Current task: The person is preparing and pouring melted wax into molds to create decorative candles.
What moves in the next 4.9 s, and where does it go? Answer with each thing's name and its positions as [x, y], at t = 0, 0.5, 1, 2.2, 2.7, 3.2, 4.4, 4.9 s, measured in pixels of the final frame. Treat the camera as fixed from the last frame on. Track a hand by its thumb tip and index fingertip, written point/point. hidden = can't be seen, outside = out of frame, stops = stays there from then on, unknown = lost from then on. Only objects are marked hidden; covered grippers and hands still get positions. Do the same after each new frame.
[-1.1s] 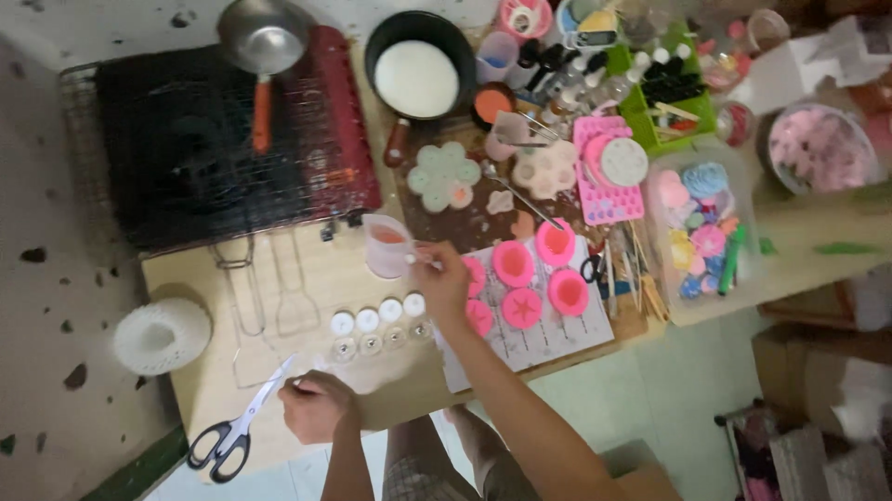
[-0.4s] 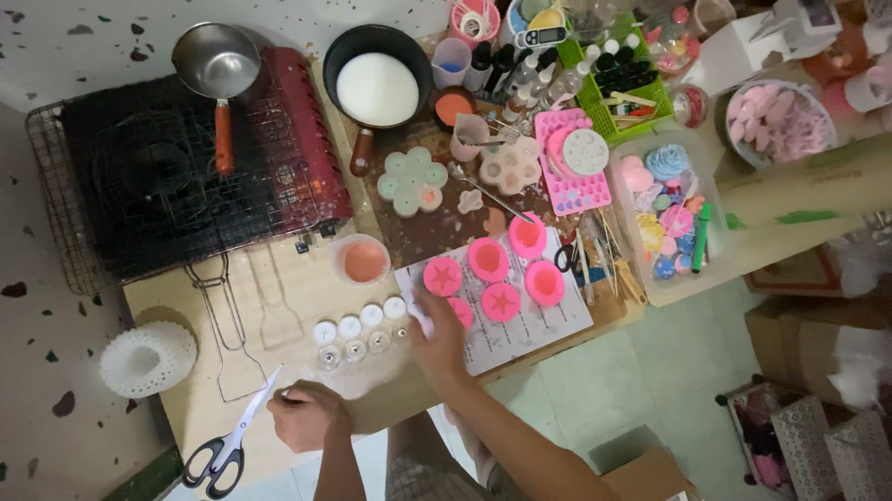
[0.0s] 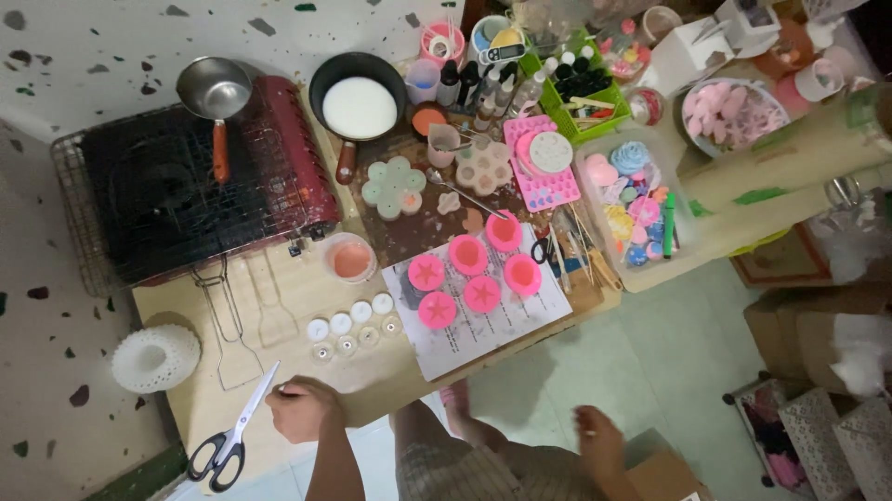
large roll of plastic wrap: [792, 173] [792, 173] [792, 173] [792, 173] [792, 173] [782, 158] [742, 114] hidden
left hand: [284, 386]/[284, 389] [276, 398]/[273, 401] [394, 425]/[391, 424] [532, 334]/[537, 393] unknown

